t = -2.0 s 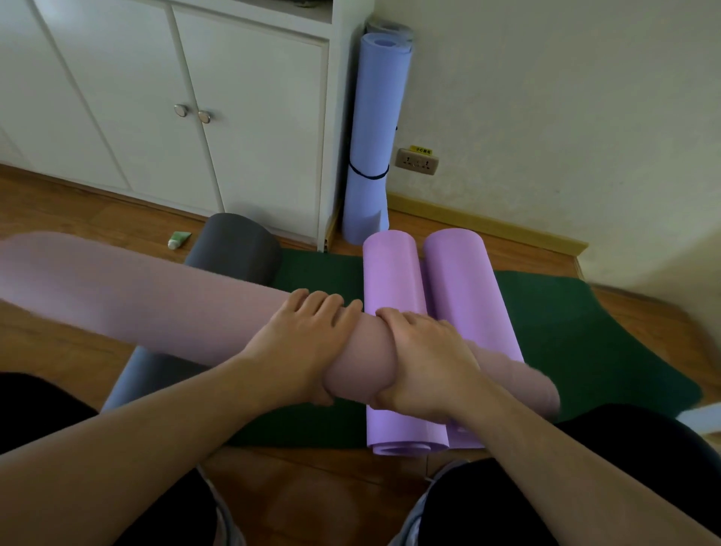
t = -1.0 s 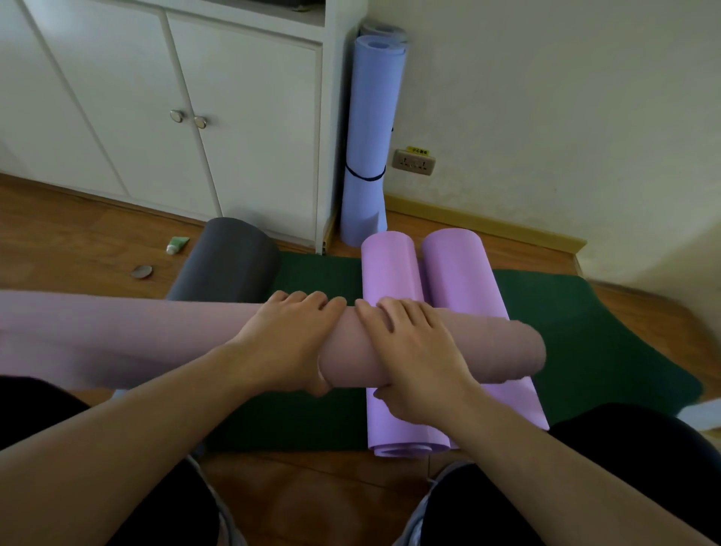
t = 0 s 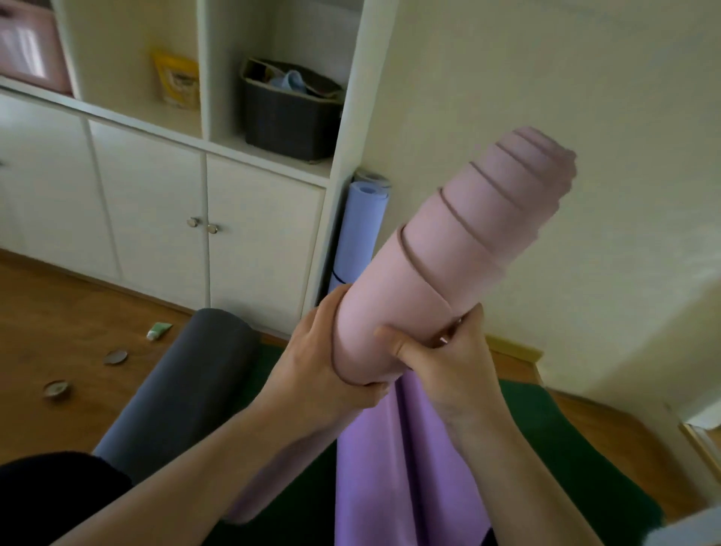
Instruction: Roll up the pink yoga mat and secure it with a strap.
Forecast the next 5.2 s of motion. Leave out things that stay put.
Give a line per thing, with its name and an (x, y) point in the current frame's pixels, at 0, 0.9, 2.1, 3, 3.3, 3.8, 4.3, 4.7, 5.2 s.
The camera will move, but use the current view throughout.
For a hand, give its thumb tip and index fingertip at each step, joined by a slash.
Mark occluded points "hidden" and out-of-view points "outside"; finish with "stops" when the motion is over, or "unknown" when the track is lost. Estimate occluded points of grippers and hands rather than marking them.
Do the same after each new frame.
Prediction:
pink yoga mat: (389, 321) (336, 381) (293, 449) (292, 439) (296, 442) (281, 457) (318, 423) (317, 422) (332, 420)
left hand: (388, 392)/(356, 286) (367, 416)/(334, 328) (348, 416)/(312, 327) (275, 372)/(269, 391) (291, 357)/(297, 385) (306, 360)/(301, 385) (332, 374)/(314, 383) (357, 377)/(304, 352) (372, 380)/(319, 348)
right hand: (375, 339)/(436, 286) (431, 295)/(409, 271) (285, 297)/(304, 333) (300, 305)/(311, 326) (315, 302)/(323, 326) (330, 321)/(339, 338) (329, 294)/(334, 315) (323, 287)/(337, 297) (330, 370)/(341, 322)

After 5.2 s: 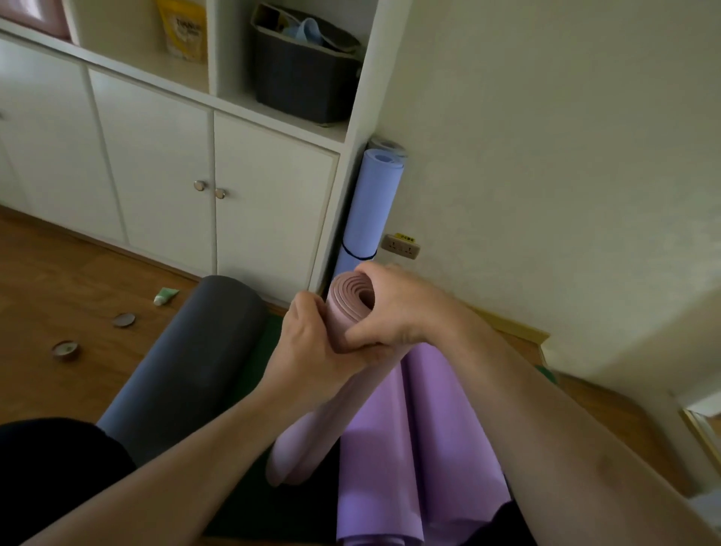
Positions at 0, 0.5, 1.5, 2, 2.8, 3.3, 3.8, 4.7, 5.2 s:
pink yoga mat: (344, 394) (446, 386) outside (589, 484) (368, 415) (349, 431) (346, 427) (350, 427) (345, 421)
black elastic strap: hidden hidden outside outside (431, 314) (367, 334) (368, 300) (366, 415) (349, 433)
left hand: (387, 356)/(331, 321) (485, 384)/(483, 302) outside (656, 530)/(656, 475) (403, 355)/(373, 286) (383, 405)/(352, 312) (345, 307)/(337, 303) (326, 332)/(341, 343) (300, 404)/(311, 393)
right hand: (343, 343)/(354, 294) (485, 354)/(495, 287) outside outside (377, 356)/(409, 303) (343, 370)/(374, 323) (343, 373)/(368, 294) (415, 305)/(388, 331) (397, 399)/(382, 383)

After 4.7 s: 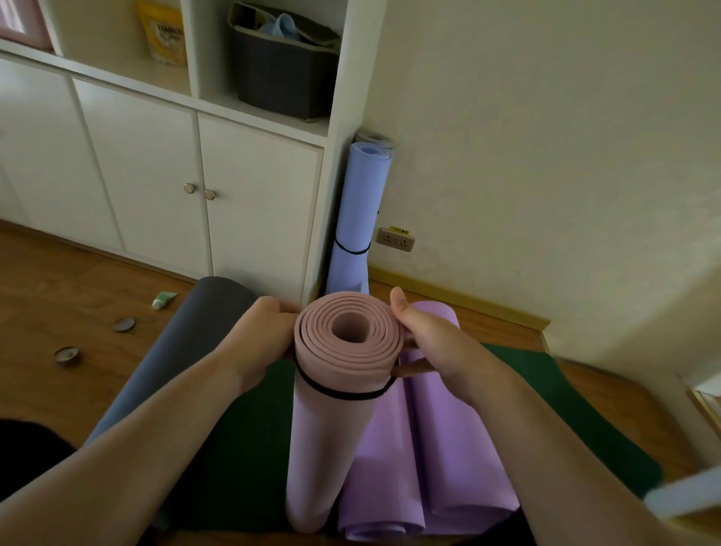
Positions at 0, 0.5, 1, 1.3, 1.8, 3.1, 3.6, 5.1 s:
pink yoga mat: (333, 411) (333, 407) (340, 398) (338, 404) (331, 401) (363, 369) (434, 211) (404, 217)
black elastic strap: (344, 395) (331, 416) (328, 402) (321, 423) (318, 425) (405, 215) stops
left hand: (309, 320)/(324, 330) (289, 393)/(299, 382) (310, 384)/(319, 398) (305, 404)/(306, 410) (294, 409)/(298, 410) (325, 366)/(341, 326) (419, 208)/(424, 168) (385, 242)/(391, 229)
right hand: (393, 287)/(369, 315) (384, 384)/(369, 369) (384, 400)/(375, 409) (381, 415)/(383, 411) (389, 428)/(387, 428) (356, 388)/(398, 313) (422, 217)/(462, 179) (409, 231)/(417, 221)

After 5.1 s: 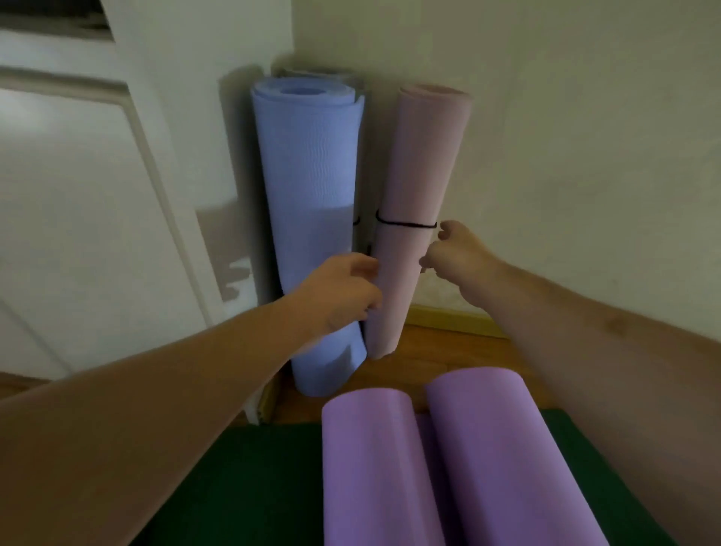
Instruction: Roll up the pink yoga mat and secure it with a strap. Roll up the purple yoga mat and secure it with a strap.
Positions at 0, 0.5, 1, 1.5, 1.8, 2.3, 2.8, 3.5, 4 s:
purple yoga mat: (439, 473) (454, 543) outside outside outside outside outside outside outside
left hand: (375, 303)/(384, 268) outside/(353, 508) outside unknown
right hand: (425, 260)/(436, 232) outside outside unknown

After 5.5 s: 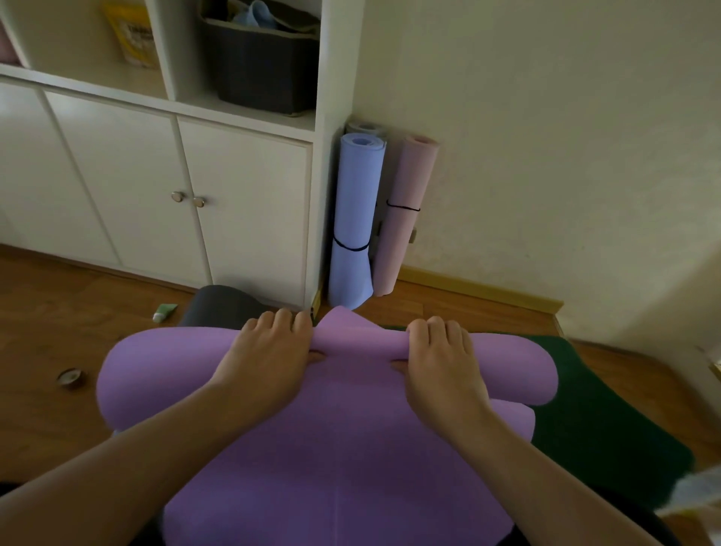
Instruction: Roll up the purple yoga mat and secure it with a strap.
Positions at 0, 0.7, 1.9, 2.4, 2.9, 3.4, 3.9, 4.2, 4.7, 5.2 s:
purple yoga mat: (338, 417) (343, 430) (340, 449) (340, 463) (341, 453) (343, 461) (340, 457) (342, 457) stops
left hand: (323, 351)/(299, 343) (341, 377)/(313, 360) (343, 415)/(312, 398) (332, 431)/(316, 418) (337, 405)/(320, 391) (340, 443)/(317, 421) (337, 415)/(321, 395) (336, 427)/(321, 405) (339, 418)/(327, 392) (338, 422)/(328, 402)
right hand: (401, 360)/(420, 345) (389, 384)/(424, 370) (369, 412)/(405, 391) (374, 429)/(400, 420) (372, 411)/(382, 402) (362, 460)/(383, 412) (366, 424)/(386, 403) (370, 422)/(384, 404) (365, 429)/(388, 398) (365, 427)/(381, 401)

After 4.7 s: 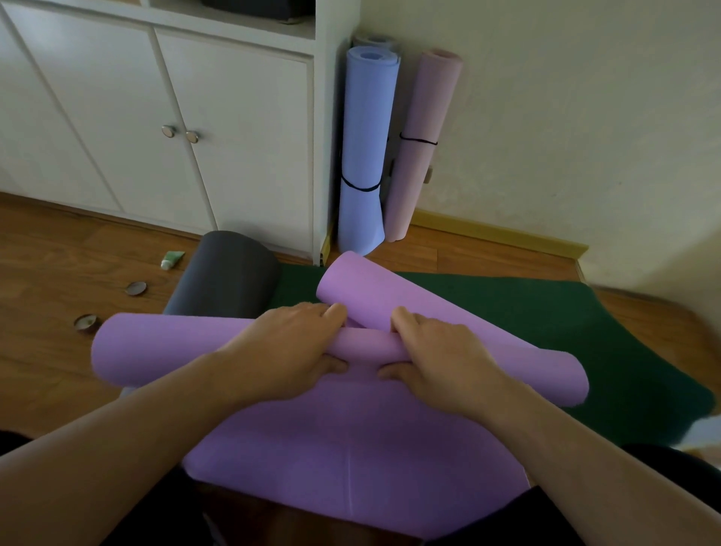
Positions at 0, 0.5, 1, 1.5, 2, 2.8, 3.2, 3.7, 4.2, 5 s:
left hand: (349, 360)/(336, 333) (348, 364)/(338, 344) (355, 366)/(342, 340) (348, 393)/(344, 342) (338, 379)/(334, 358) (341, 389)/(336, 341) (338, 384)/(334, 351) (338, 379)/(337, 349) (337, 376)/(336, 346) (345, 378)/(346, 342)
right hand: (377, 371)/(402, 340) (377, 369)/(394, 343) (371, 380)/(395, 338) (376, 374)/(398, 347) (385, 378)/(390, 340) (392, 378)/(401, 349) (394, 372)/(393, 340) (389, 380)/(388, 340) (388, 378)/(388, 336) (399, 382)/(397, 347)

